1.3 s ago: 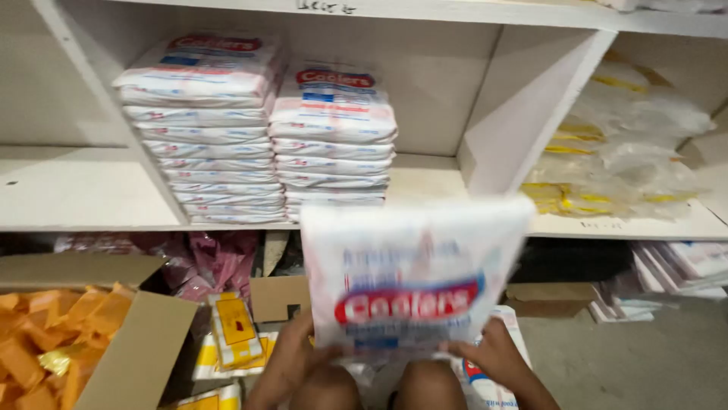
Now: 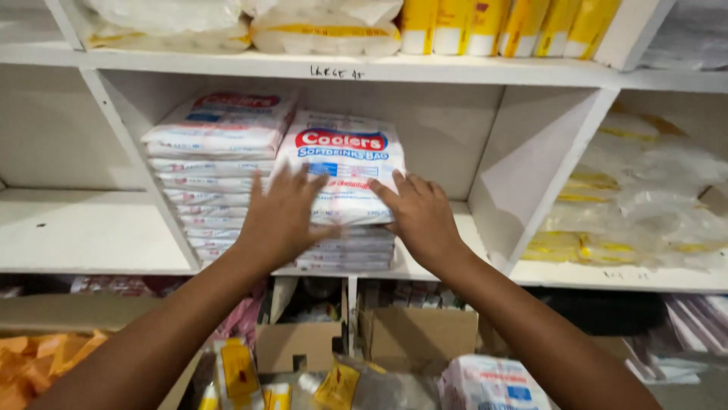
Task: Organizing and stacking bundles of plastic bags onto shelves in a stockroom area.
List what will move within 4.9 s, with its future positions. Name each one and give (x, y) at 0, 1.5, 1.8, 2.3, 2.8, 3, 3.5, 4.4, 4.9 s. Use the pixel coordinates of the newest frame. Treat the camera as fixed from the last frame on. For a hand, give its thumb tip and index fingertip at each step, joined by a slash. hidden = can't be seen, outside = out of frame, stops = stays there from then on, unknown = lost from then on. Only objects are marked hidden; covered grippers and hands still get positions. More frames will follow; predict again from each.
white Coolers plastic bag bundle: (339, 171) (346, 154) (347, 140) (354, 135) (351, 142) stops
white Coolers plastic bag bundle: (496, 389) (496, 389) (496, 389) (496, 389) (496, 389) (496, 389) (586, 368) (591, 370) (692, 344)
left hand: (338, 231)/(323, 173) (300, 183)/(324, 154) (316, 156)/(327, 136) (327, 146)/(331, 136) (435, 345)/(440, 319) (503, 405)/(506, 379) outside/(532, 409) outside (558, 398)/(530, 364)
right hand: (386, 227)/(373, 180) (393, 196)/(376, 159) (376, 184)/(378, 143) (366, 170)/(383, 132) (484, 352)/(510, 325) outside outside outside outside

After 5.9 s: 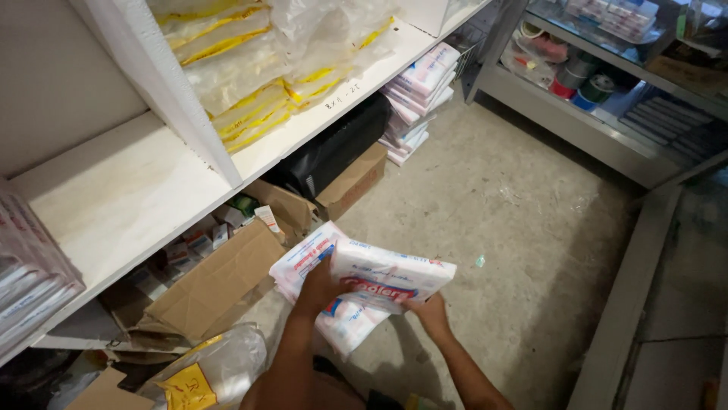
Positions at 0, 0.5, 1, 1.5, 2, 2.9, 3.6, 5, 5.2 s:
white Coolers plastic bag bundle: (389, 280) (396, 287) (381, 239) outside outside outside outside stops
left hand: (359, 285)/(339, 257) (366, 311)/(354, 282) (312, 296)/(304, 279) outside outside outside unknown
right hand: (398, 299)/(405, 281) (396, 351)/(400, 332) unknown

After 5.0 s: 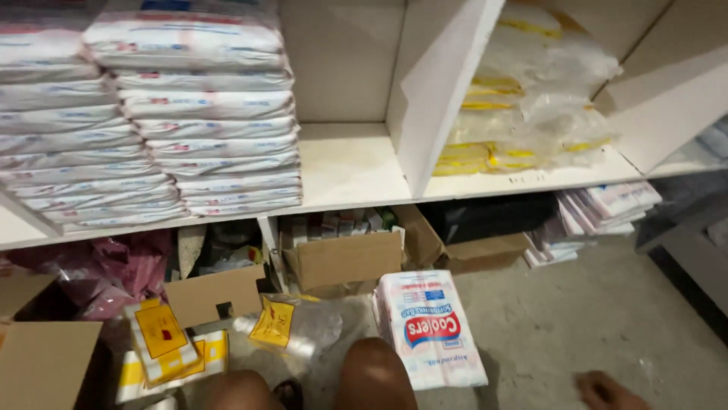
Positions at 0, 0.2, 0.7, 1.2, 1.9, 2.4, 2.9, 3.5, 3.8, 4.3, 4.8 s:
white Coolers plastic bag bundle: (430, 328) (430, 328) (430, 328) (432, 321) (458, 339) (464, 305) (471, 319) (485, 336) (471, 332) (423, 284) (371, 222)
right hand: (580, 380)/(584, 380) (525, 380)/(521, 379) (476, 364)/(490, 357) (470, 356)/(475, 364) (471, 382)/(439, 380) (440, 356)/(433, 350) (456, 369)/(474, 359) (475, 379)/(477, 371) (479, 382)/(484, 373) (465, 316)/(462, 296) (422, 252)/(428, 228)

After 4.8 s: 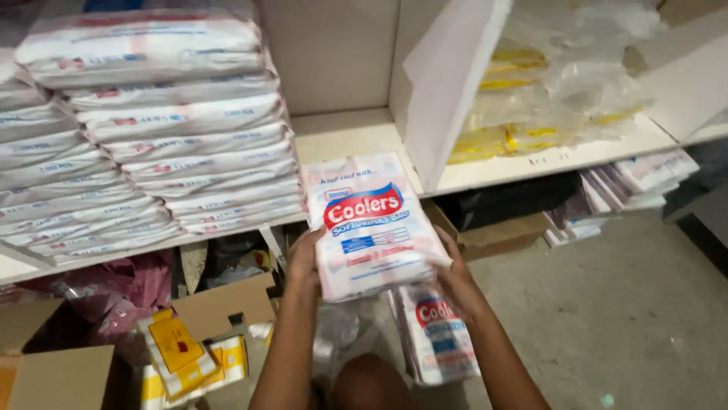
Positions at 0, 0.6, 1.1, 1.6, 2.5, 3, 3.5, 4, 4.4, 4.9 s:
white Coolers plastic bag bundle: (370, 225) (372, 194) (364, 164) (356, 152) (341, 145) stops
white Coolers plastic bag bundle: (438, 328) (438, 328) (438, 328) (438, 328) (439, 320) (441, 326) (452, 306) (388, 256) (363, 233) (354, 201)
left hand: (323, 230)/(331, 224) (343, 225)/(349, 210) (338, 220)/(332, 223) (357, 230)/(331, 201) (415, 347)/(408, 345) (424, 333)/(426, 317) (417, 327)/(419, 284) (339, 291)/(348, 256) (303, 255)/(315, 226) (313, 230)/(313, 206)
right hand: (427, 259)/(433, 229) (420, 232)/(436, 195) (398, 206)/(414, 171) (391, 193)/(408, 162) (466, 353)/(484, 353) (460, 367)/(454, 364) (477, 370)/(475, 357) (424, 310)/(425, 293) (403, 272)/(403, 266) (378, 258)/(407, 206)

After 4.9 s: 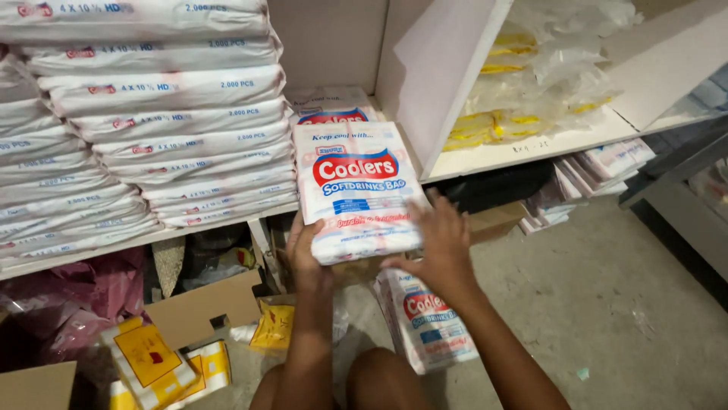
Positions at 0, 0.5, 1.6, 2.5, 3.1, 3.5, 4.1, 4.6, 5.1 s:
white Coolers plastic bag bundle: (358, 191) (353, 160) (340, 131) (343, 136) (333, 136) stops
white Coolers plastic bag bundle: (432, 319) (432, 319) (432, 319) (432, 319) (434, 311) (428, 315) (448, 325) (466, 282) (409, 254)
left hand: (320, 223)/(316, 198) (330, 205)/(306, 187) (352, 208)/(345, 171) (368, 225)/(344, 188) (406, 345)/(392, 314) (405, 337)/(396, 330) (421, 310)/(419, 314) (434, 289)/(420, 278) (353, 297)/(349, 282)
right hand: (393, 250)/(422, 193) (389, 219)/(379, 181) (352, 180)/(363, 136) (362, 197)/(383, 149) (458, 345)/(472, 349) (453, 348)/(449, 348) (483, 354)/(466, 352) (506, 335)/(489, 327) (467, 305)/(453, 289)

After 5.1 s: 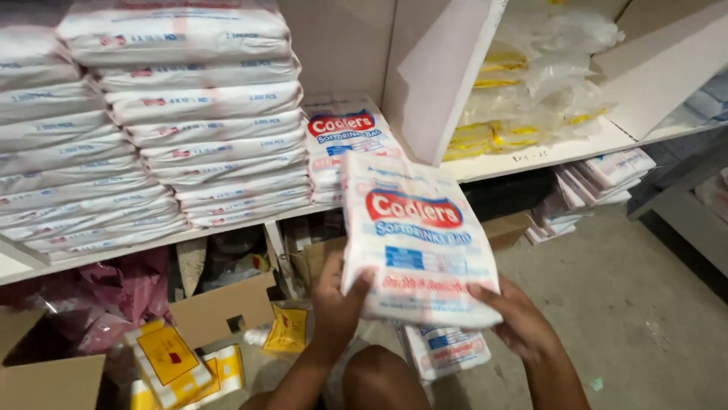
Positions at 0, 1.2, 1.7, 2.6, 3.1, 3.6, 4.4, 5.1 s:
white Coolers plastic bag bundle: (419, 239) (351, 140) (355, 130) (353, 135) (354, 138) stops
white Coolers plastic bag bundle: (449, 347) (449, 347) (449, 347) (449, 347) (449, 347) (449, 347) (478, 302) (540, 298)
left hand: (370, 271)/(365, 262) (387, 218)/(335, 189) (378, 213)/(339, 179) (380, 221)/(342, 183) (376, 234)/(342, 198) (398, 291)/(393, 275) (436, 360)/(432, 362) (439, 321)/(436, 325)
right hand: (472, 285)/(460, 275) (392, 142)/(395, 152) (390, 132)/(400, 141) (352, 185)/(369, 149) (349, 190)/(371, 148) (467, 317)/(487, 300) (481, 361)/(490, 371) (515, 361)/(503, 373)

